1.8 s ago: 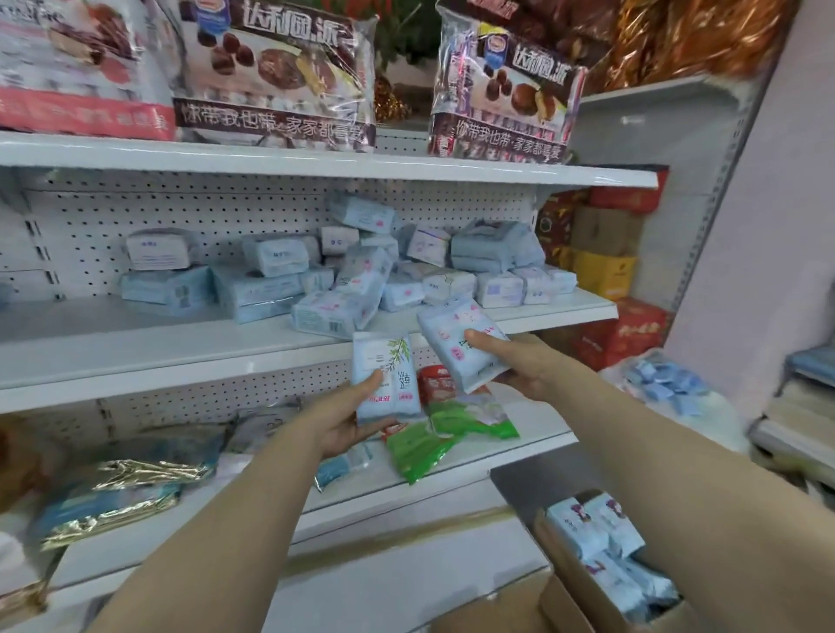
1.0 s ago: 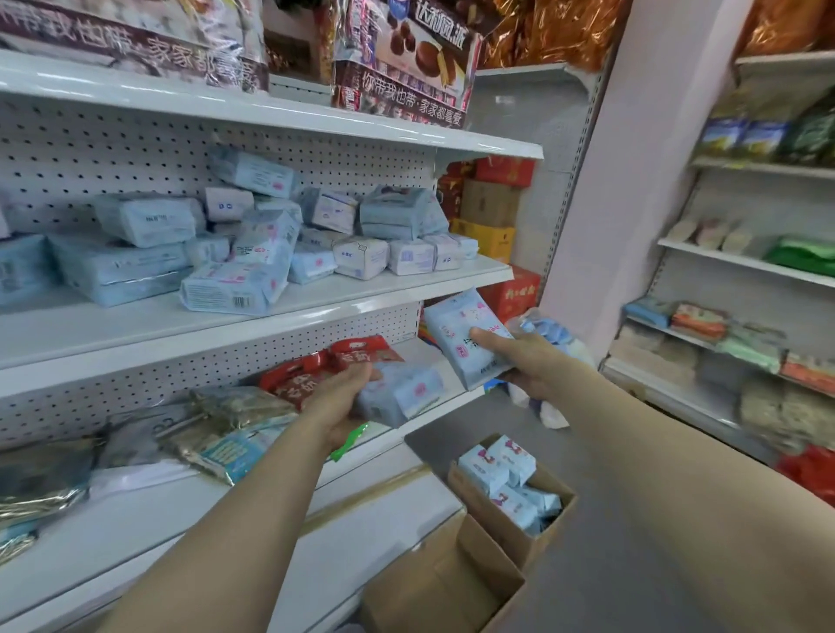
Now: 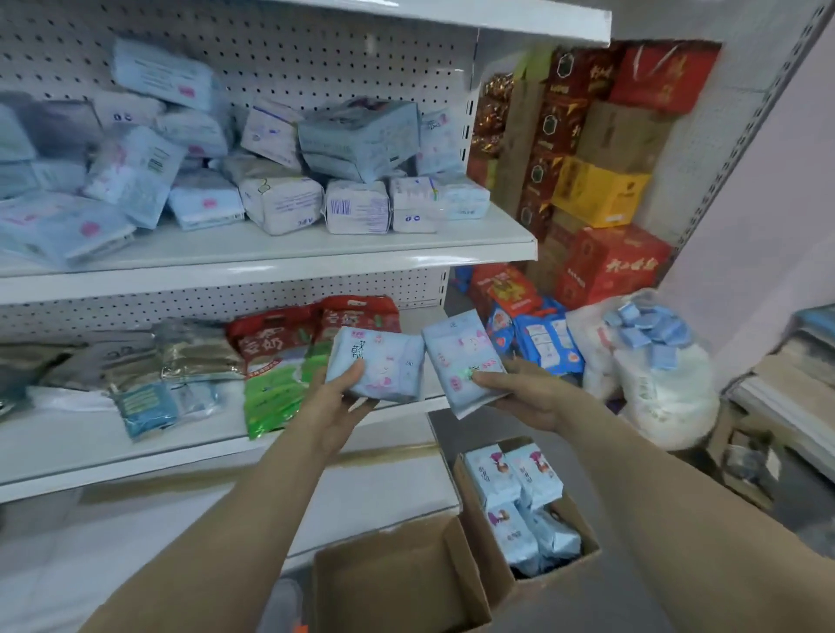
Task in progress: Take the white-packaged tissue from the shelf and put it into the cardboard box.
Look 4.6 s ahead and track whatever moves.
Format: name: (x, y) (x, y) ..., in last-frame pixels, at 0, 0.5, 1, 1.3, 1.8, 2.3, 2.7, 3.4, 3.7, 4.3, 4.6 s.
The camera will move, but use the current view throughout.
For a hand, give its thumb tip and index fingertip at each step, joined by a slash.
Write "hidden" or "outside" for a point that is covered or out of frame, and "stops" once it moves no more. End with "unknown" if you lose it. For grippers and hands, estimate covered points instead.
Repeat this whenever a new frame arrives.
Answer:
small pale blue tissue pack with pink print: (376, 364) (339, 378) (302, 383) (309, 414) (339, 476) (350, 537) (363, 562) (359, 575) (356, 570) (345, 587) (345, 587)
small pale blue tissue pack with pink print: (465, 362) (436, 359) (393, 362) (401, 391) (413, 469) (426, 538) (428, 554) (406, 570) (404, 575) (398, 587) (398, 587)
left hand: (367, 365)/(359, 356) (326, 377)/(323, 373) (295, 386)/(282, 383) (297, 417)/(284, 415) (324, 480)/(319, 483) (348, 543)/(343, 543) (361, 563)/(357, 574) (359, 575)/(352, 583) (358, 576)/(346, 583) (276, 515)/(250, 496) (80, 441)/(43, 400)
right hand: (471, 377)/(466, 370) (432, 390)/(427, 367) (399, 368)/(394, 370) (395, 401)/(418, 382) (425, 462)/(434, 464) (427, 536)/(442, 546) (428, 555)/(440, 566) (415, 571)/(422, 571) (404, 571)/(415, 568) (331, 512)/(341, 478) (153, 432)/(159, 379)

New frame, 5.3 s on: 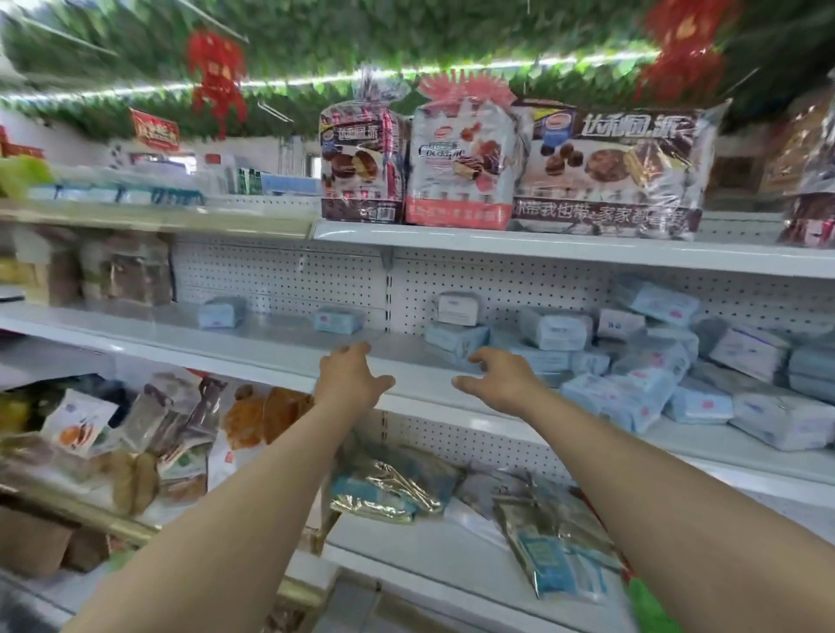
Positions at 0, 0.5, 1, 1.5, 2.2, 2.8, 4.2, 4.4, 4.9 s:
pale blue and lilac tissue pack: (221, 312) (221, 312) (221, 312) (228, 304) (244, 308) (279, 319) outside outside outside
pale tissue pack with green leaf print: (337, 320) (337, 320) (337, 320) (333, 319) (320, 317) (344, 314) outside outside outside
left hand: (393, 375)/(367, 346) (307, 339)/(279, 332) (237, 306)/(207, 316) (245, 312)/(207, 311) (251, 319)/(220, 310) (272, 303)/(277, 317) outside outside outside
right hand: (451, 378)/(469, 357) (374, 323)/(387, 336) (335, 308)/(348, 321) (338, 306)/(342, 323) (314, 322)/(336, 308) (331, 317)/(344, 323) outside outside outside

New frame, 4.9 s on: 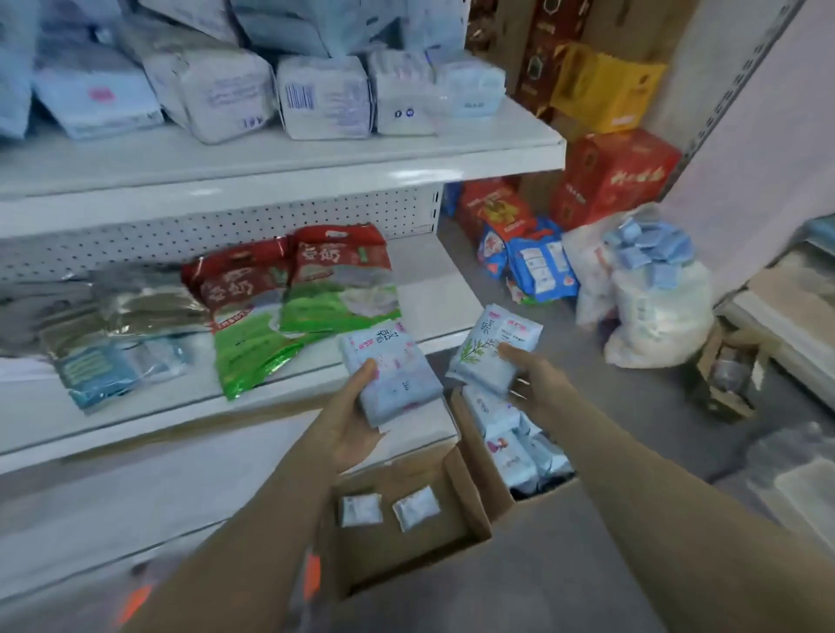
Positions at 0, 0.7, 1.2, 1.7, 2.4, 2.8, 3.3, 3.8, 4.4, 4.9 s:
pale blue and lilac tissue pack: (390, 371) (370, 502) (364, 516) (364, 503) stops
pale tissue pack with green leaf print: (494, 348) (442, 481) (421, 502) (411, 497) (401, 480) stops
left hand: (384, 361)/(402, 361) (372, 503)/(370, 503) (369, 522)/(361, 524) (368, 512)/(364, 514) (364, 483)/(350, 492) (338, 429)/(316, 419) (175, 295)/(125, 256) outside outside outside
right hand: (497, 352)/(499, 354) (439, 484)/(446, 481) (419, 504)/(428, 506) (412, 502)/(418, 499) (409, 484)/(419, 476) (386, 422)/(391, 394) (265, 314)/(246, 263) outside outside outside

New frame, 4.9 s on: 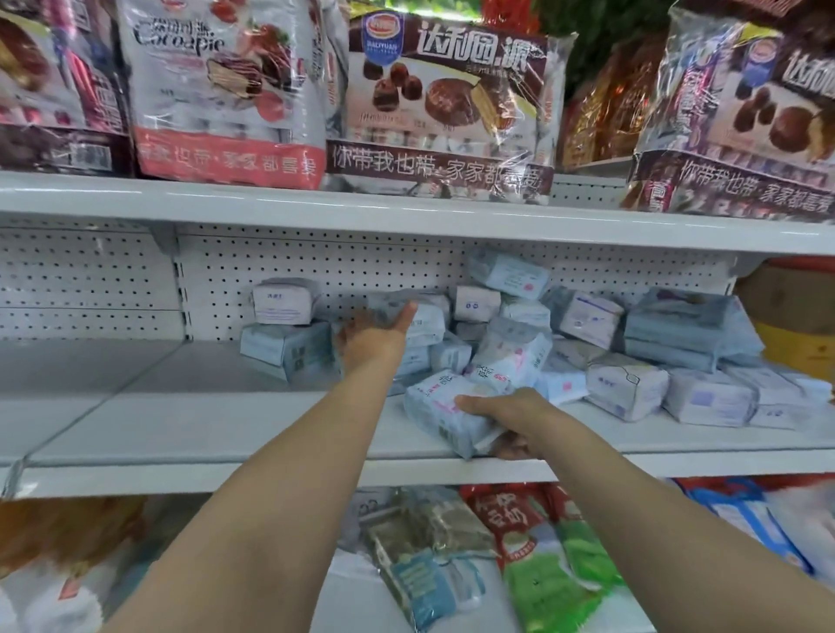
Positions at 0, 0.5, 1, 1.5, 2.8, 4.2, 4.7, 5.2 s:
light blue tissue pack with pink flowers: (412, 317) (406, 315) (412, 362) (443, 418) outside outside outside outside
light blue tissue pack with pink flowers: (455, 411) (459, 410) (484, 423) (564, 462) outside outside outside outside
left hand: (413, 298)/(367, 321) (399, 303)/(377, 331) (393, 363)/(373, 362) (452, 442)/(438, 441) outside outside outside outside
right hand: (455, 402)/(485, 411) (457, 402)/(481, 409) (489, 419)/(498, 417) (572, 461)/(572, 466) outside outside outside outside

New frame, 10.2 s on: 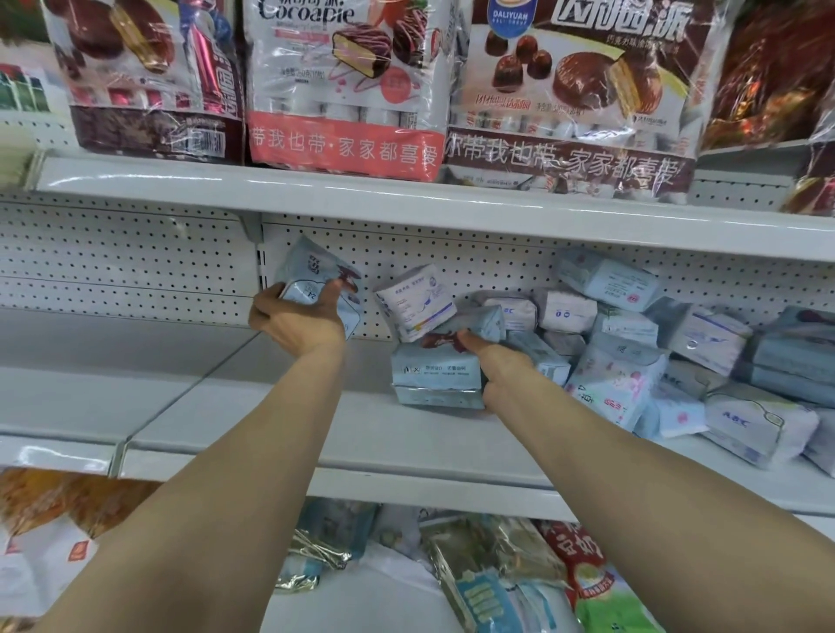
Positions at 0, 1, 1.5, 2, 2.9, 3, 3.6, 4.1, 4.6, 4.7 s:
blue pack with cartoon girl: (317, 283) (369, 365) outside outside outside outside outside outside outside outside
large blue pack with cartoon girl: (446, 359) (498, 350) outside outside outside outside outside outside outside outside
white ABC tissue pack: (416, 301) (518, 388) (638, 490) hidden hidden hidden hidden hidden hidden hidden
left hand: (339, 283)/(283, 292) (374, 339)/(314, 374) outside/(684, 583) outside outside outside outside outside outside outside
right hand: (443, 327)/(463, 344) (509, 328)/(527, 336) outside outside outside outside outside outside outside outside

